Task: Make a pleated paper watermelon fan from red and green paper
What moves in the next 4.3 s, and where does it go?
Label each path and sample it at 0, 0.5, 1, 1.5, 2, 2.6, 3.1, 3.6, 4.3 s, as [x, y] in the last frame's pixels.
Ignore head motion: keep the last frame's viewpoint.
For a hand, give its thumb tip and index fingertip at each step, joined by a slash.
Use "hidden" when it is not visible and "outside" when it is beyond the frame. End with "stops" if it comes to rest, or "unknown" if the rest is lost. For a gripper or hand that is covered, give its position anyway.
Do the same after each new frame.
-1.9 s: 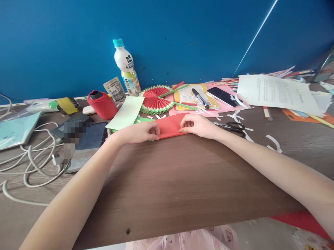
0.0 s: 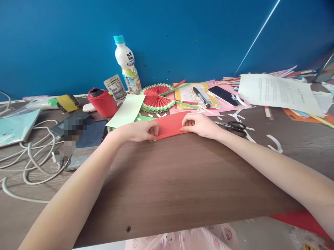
left hand: [155, 140]/[154, 138] [155, 139]/[168, 133] [154, 137]/[170, 139] [156, 136]/[170, 139] [165, 136]/[169, 141] [169, 134]/[178, 133] [171, 134]/[178, 133] [170, 134]/[180, 131] [174, 134]/[180, 132]
right hand: [181, 131]/[185, 129] [180, 131]/[185, 129] [182, 131]/[186, 129] [187, 129]/[189, 128] [187, 129]/[189, 127] [192, 128]/[192, 127] [193, 126]/[192, 127] [196, 130]/[192, 127] [194, 130]/[194, 129]

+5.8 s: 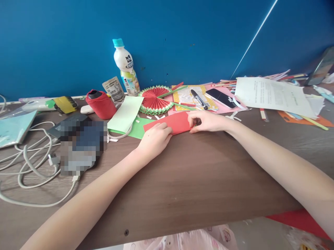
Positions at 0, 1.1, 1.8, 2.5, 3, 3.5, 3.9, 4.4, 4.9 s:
red paper sheet with green edges: [173, 124] [177, 144] [177, 143] [178, 145] [178, 145] [179, 147] [178, 147] [179, 148] [176, 149]
left hand: [170, 134]/[171, 136] [160, 134]/[162, 136] [152, 134]/[156, 135] [147, 139]/[154, 137] [148, 139]/[155, 140] [154, 138]/[161, 142] [153, 146]/[159, 148] [169, 138]/[169, 136] [170, 137]/[171, 139]
right hand: [190, 132]/[193, 129] [191, 125]/[191, 129] [197, 130]/[193, 130] [200, 130]/[196, 131] [202, 130]/[198, 132] [203, 130]/[197, 135] [199, 139]/[191, 140] [188, 134]/[184, 133] [182, 135]/[180, 137]

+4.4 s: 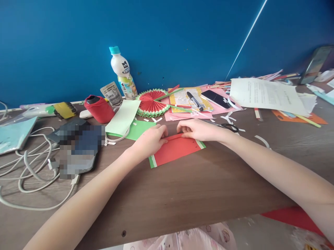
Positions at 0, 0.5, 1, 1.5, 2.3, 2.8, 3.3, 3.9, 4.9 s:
red paper sheet with green edges: [175, 149] [172, 150] [164, 146] [164, 149] [163, 145] [164, 141] [168, 141] [173, 140] [165, 124]
left hand: [165, 140]/[165, 138] [166, 139]/[167, 141] [162, 133]/[159, 139] [161, 136]/[160, 141] [155, 133]/[153, 138] [152, 131]/[151, 135] [152, 130]/[149, 136] [152, 132]/[151, 136] [158, 133]/[155, 129]
right hand: [183, 135]/[180, 134] [177, 136]/[176, 139] [168, 137]/[170, 137] [163, 140]/[170, 139] [177, 137]/[180, 137] [185, 131]/[185, 131] [189, 130]/[189, 131] [192, 128]/[193, 129] [187, 119]/[182, 119]

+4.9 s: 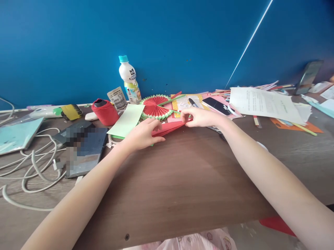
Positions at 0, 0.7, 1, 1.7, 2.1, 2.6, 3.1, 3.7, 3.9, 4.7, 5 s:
red paper sheet with green edges: [169, 128] [169, 130] [168, 131] [168, 132] [168, 132] [168, 132] [167, 132] [164, 133] stops
left hand: [162, 137]/[159, 132] [164, 135]/[163, 138] [162, 134]/[162, 137] [162, 137]/[162, 139] [162, 138]/[163, 138] [161, 138]/[170, 137] [160, 137]/[168, 136] [156, 139]/[156, 138] [156, 140]/[155, 139] [153, 141]/[155, 138] [153, 142]/[155, 139]
right hand: [190, 124]/[185, 124] [180, 135]/[176, 134] [176, 135]/[176, 134] [177, 135]/[177, 135] [176, 135]/[177, 135] [176, 136]/[176, 134] [171, 137]/[176, 134] stops

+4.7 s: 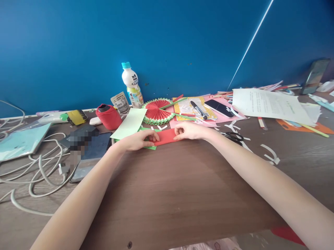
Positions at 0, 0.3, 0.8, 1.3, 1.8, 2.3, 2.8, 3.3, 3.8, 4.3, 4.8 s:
red paper sheet with green edges: [165, 137] [165, 137] [169, 135] [174, 134] [174, 134] [175, 134] [171, 134] [170, 139] [172, 144] stops
left hand: [156, 144]/[157, 142] [156, 146]/[157, 142] [163, 140]/[165, 140] [165, 143]/[167, 143] [164, 144]/[166, 143] [164, 144]/[166, 143] [161, 137]/[163, 140] [158, 130]/[159, 133] [153, 139]/[155, 140] [149, 140]/[153, 140] [148, 143]/[150, 141]
right hand: [174, 141]/[180, 137] [174, 141]/[179, 137] [174, 141]/[178, 137] [189, 135]/[187, 135] [189, 135]/[188, 135] [188, 137]/[197, 131] [182, 134]/[182, 132] [186, 127]/[182, 127] [191, 135]/[187, 135] [192, 135]/[188, 135] [194, 134]/[189, 135]

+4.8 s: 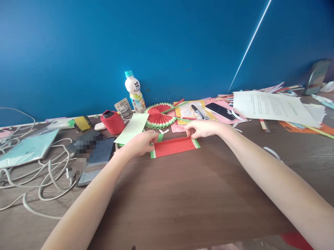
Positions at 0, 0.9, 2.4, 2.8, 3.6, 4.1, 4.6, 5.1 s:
left hand: [151, 147]/[152, 145] [149, 144]/[153, 146] [163, 152]/[168, 143] [165, 154]/[168, 143] [161, 148]/[166, 142] [161, 145]/[166, 141] [167, 150]/[166, 152] [162, 144]/[162, 147]
right hand: [195, 137]/[191, 138] [193, 137]/[190, 139] [185, 142]/[174, 139] [180, 149]/[169, 143] [184, 142]/[183, 142] [186, 139]/[183, 141] [183, 148]/[182, 150] [184, 143]/[185, 146]

